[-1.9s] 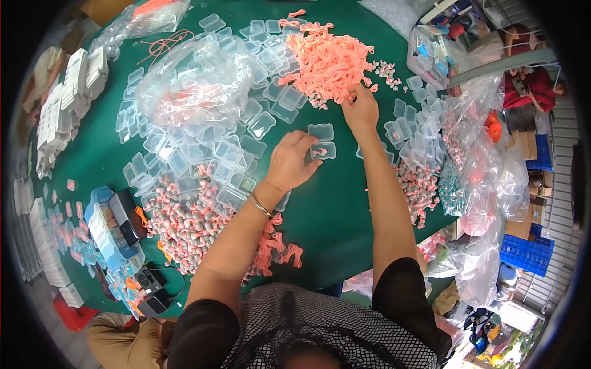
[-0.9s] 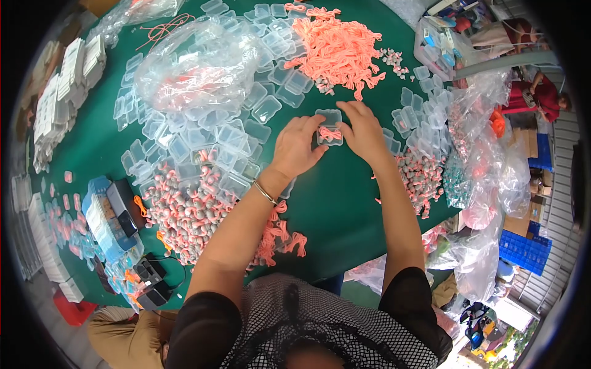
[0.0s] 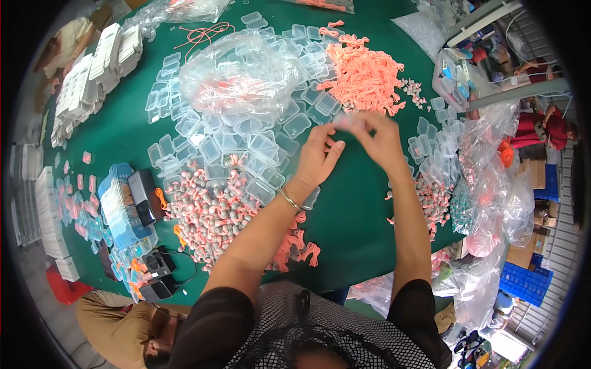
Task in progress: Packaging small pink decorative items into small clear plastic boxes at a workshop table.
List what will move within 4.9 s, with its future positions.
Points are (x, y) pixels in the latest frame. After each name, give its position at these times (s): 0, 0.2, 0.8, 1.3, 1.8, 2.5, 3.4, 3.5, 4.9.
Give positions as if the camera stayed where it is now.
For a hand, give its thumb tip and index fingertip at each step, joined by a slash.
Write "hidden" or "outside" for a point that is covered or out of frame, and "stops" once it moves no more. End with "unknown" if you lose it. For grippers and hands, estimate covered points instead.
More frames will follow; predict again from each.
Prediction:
clear hinged plastic box: (346, 123) (284, 67) hidden hidden hidden hidden hidden hidden hidden
clear hinged plastic box: (311, 197) (311, 197) (311, 192) (355, 162) (362, 149) (362, 149) (362, 149) (362, 149) (357, 154)
bundled pink cord: (346, 123) (284, 68) hidden hidden hidden hidden hidden hidden hidden
pink and gray earplug: hidden hidden hidden hidden hidden (349, 140) (358, 154) (359, 157) (349, 163)
pink and gray earplug: hidden hidden hidden hidden hidden (420, 107) (362, 157) (362, 159) hidden
left hand: (341, 144)/(341, 133) (336, 140)/(338, 130) (318, 123)/(329, 124) (332, 116)/(333, 114) (354, 117)/(353, 115) (345, 132)/(347, 128) (355, 154)/(358, 149) (355, 154)/(358, 149) (350, 171)/(353, 149)
right hand: (351, 125)/(352, 118) (291, 72)/(292, 54) (311, 201)/(319, 180) (354, 170)/(359, 163) (374, 148)/(376, 142) (414, 109)/(414, 109) (358, 159)/(361, 151) (359, 160)/(363, 153) (370, 160)/(371, 155)

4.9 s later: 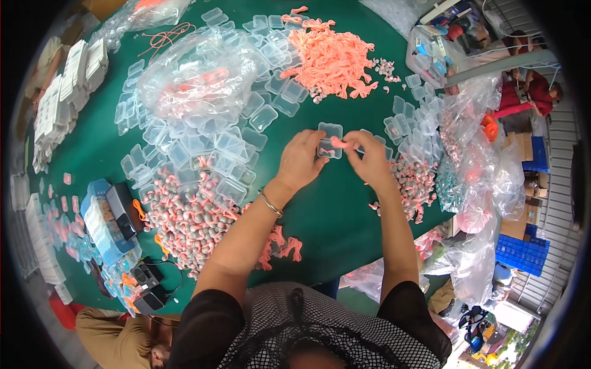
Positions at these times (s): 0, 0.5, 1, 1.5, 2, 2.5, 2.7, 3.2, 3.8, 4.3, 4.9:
clear hinged plastic box: (330, 141) (332, 140) (331, 148) (316, 145) (299, 143) (299, 143) (299, 143) (299, 143) (299, 143) hidden hidden
clear hinged plastic box: hidden (291, 89) (291, 89) (291, 89) (291, 89) (285, 93) (302, 107) (336, 132) stops
bundled pink cord: (341, 144) (330, 147) (328, 150) (315, 146) (298, 141) (298, 141) (298, 141) (298, 141) hidden hidden hidden
left hand: (325, 159)/(326, 137) (327, 159)/(326, 135) (328, 151)/(327, 140) (300, 135)/(297, 125) (288, 101)/(289, 91) (278, 115)/(281, 102) (279, 110)/(280, 98) (290, 86)/(290, 76) (319, 102)/(317, 98) (326, 104)/(322, 106) (325, 143)/(328, 140)
right hand: (345, 147)/(346, 141) (345, 132)/(343, 119) (334, 153)/(334, 139) (306, 144)/(298, 130) (306, 109)/(309, 91) (293, 103)/(296, 97) (316, 109)/(318, 104) (354, 132)/(355, 126) (361, 116)/(362, 113) (390, 92)/(391, 87) (339, 148)/(336, 142)

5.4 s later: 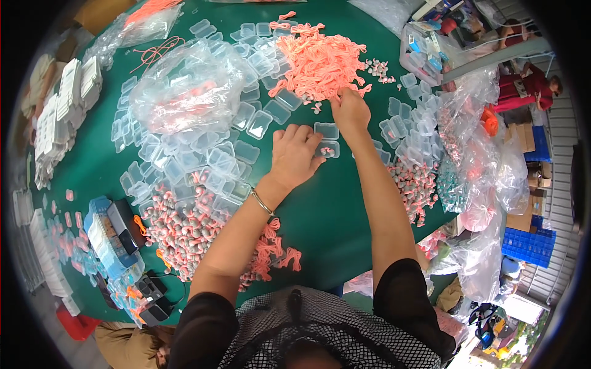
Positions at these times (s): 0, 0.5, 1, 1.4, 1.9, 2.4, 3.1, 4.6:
clear hinged plastic box: (326, 140) (325, 139) (327, 140) (328, 145) (310, 148) (309, 151) (304, 149) hidden
clear hinged plastic box: (283, 105) (283, 105) (283, 105) (283, 105) (283, 105) (282, 117) (332, 138) (333, 138)
bundled pink cord: (337, 96) (326, 145) (327, 146) (327, 145) (311, 146) (309, 149) (305, 147) hidden
left hand: (321, 160)/(321, 136) (319, 160)/(319, 135) (320, 159)/(319, 135) (321, 150)/(321, 137) (301, 156)/(304, 141) (305, 159)/(302, 144) (304, 114)/(305, 107) (327, 146)/(328, 143)
right hand: (334, 96)/(340, 95) (334, 148)/(334, 142) (334, 135)/(335, 124) (330, 151)/(328, 137) (310, 126)/(305, 116) (296, 125)/(276, 105) (348, 144)/(342, 144) (347, 147)/(345, 142)

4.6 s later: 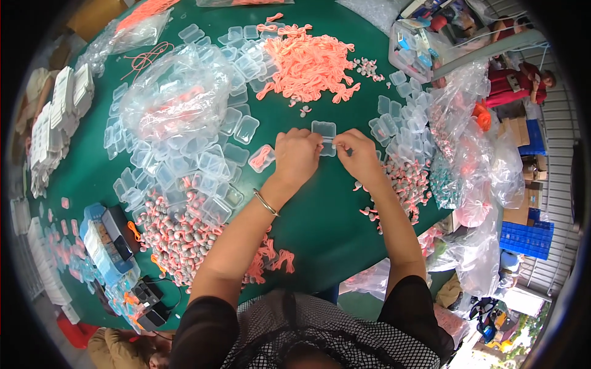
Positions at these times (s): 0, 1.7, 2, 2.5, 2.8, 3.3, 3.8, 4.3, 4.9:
clear hinged plastic box: (262, 158) (262, 158) (262, 158) (262, 158) (267, 152) (277, 140) (186, 89) hidden hidden
clear hinged plastic box: hidden hidden hidden hidden (294, 150) (282, 137) (188, 89) hidden hidden
clear hinged plastic box: (323, 138) (322, 140) (323, 148) (323, 144) (313, 144) (281, 137) (187, 89) hidden hidden
clear hinged plastic box: hidden hidden hidden hidden (353, 150) (353, 150) (353, 150) (353, 146) (312, 146)
bundled pink cord: hidden (322, 145) (323, 147) (323, 144) (313, 144) (281, 137) (187, 88) hidden hidden
left hand: (317, 147)/(319, 144) (320, 160)/(318, 132) (318, 158)/(319, 134) (318, 153)/(314, 138) (294, 167)/(291, 134) (291, 137)/(287, 127) (191, 95)/(186, 71) (259, 129)/(263, 120) (254, 135)/(257, 121)
right hand: (338, 147)/(336, 142) (332, 133)/(330, 122) (329, 154)/(326, 141) (325, 148)/(322, 136) (316, 148)/(317, 137) (294, 148)/(298, 132) (298, 166)/(296, 154) (344, 155)/(345, 148) (314, 171)/(311, 156)

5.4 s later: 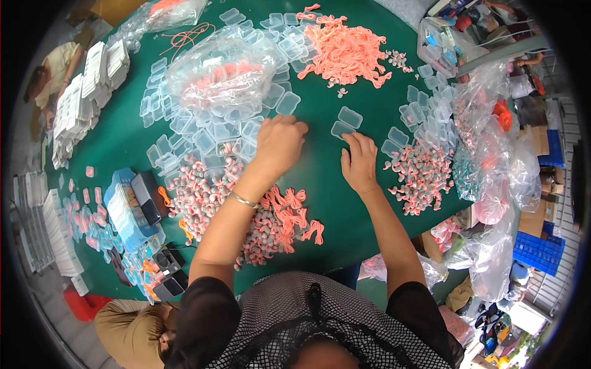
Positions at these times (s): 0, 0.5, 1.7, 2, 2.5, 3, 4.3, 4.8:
left hand: (299, 140)/(302, 131) (338, 101)/(340, 94) (329, 110)/(333, 106) (333, 135)/(337, 133) (331, 143)/(336, 134) (334, 147)/(339, 126) (338, 144)/(338, 116) (340, 135)/(338, 123)
right hand: (346, 151)/(346, 134) (344, 154)/(345, 140) (404, 83)/(405, 79) (349, 139)/(351, 134) (343, 144)/(347, 139) (363, 135)/(365, 131) (356, 126)/(358, 113) (342, 138)/(345, 124)

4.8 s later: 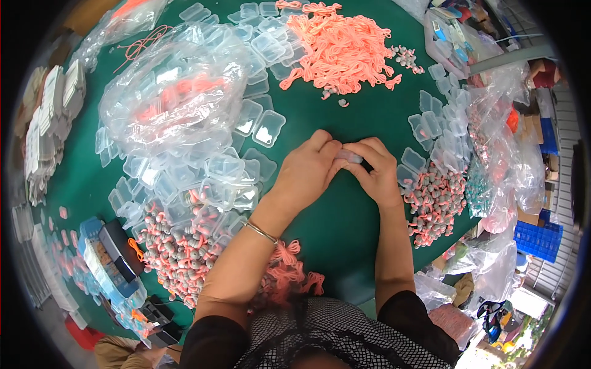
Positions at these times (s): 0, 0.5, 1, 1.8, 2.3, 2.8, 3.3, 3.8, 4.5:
clear hinged plastic box: (348, 157) (340, 155) hidden hidden (306, 182) hidden hidden hidden hidden
clear hinged plastic box: (410, 168) (400, 147) (389, 126) (340, 149) stops
bundled pink cord: (347, 157) (338, 152) hidden hidden (307, 179) hidden hidden hidden hidden
pink and gray earplug: (344, 103) (344, 103) (344, 103) (344, 103) (321, 137) (330, 153) hidden hidden hidden
pink and gray earplug: hidden hidden hidden hidden hidden hidden (418, 70) (389, 123) (341, 158)
left hand: (343, 162)/(341, 146) (330, 164)/(336, 149) (324, 167)/(330, 159) (333, 173)/(329, 166) (326, 140)/(326, 137) (335, 156)/(338, 150) (334, 159)/(333, 154) (331, 158)/(328, 150) (333, 169)/(332, 152)
right hand: (346, 164)/(349, 147) (375, 144)/(380, 126) (384, 145)/(381, 141) (356, 113)/(354, 106) (334, 140)/(334, 133) (419, 68)/(417, 64) (418, 71)/(420, 67) (393, 126)/(390, 115) (352, 168)/(348, 162)

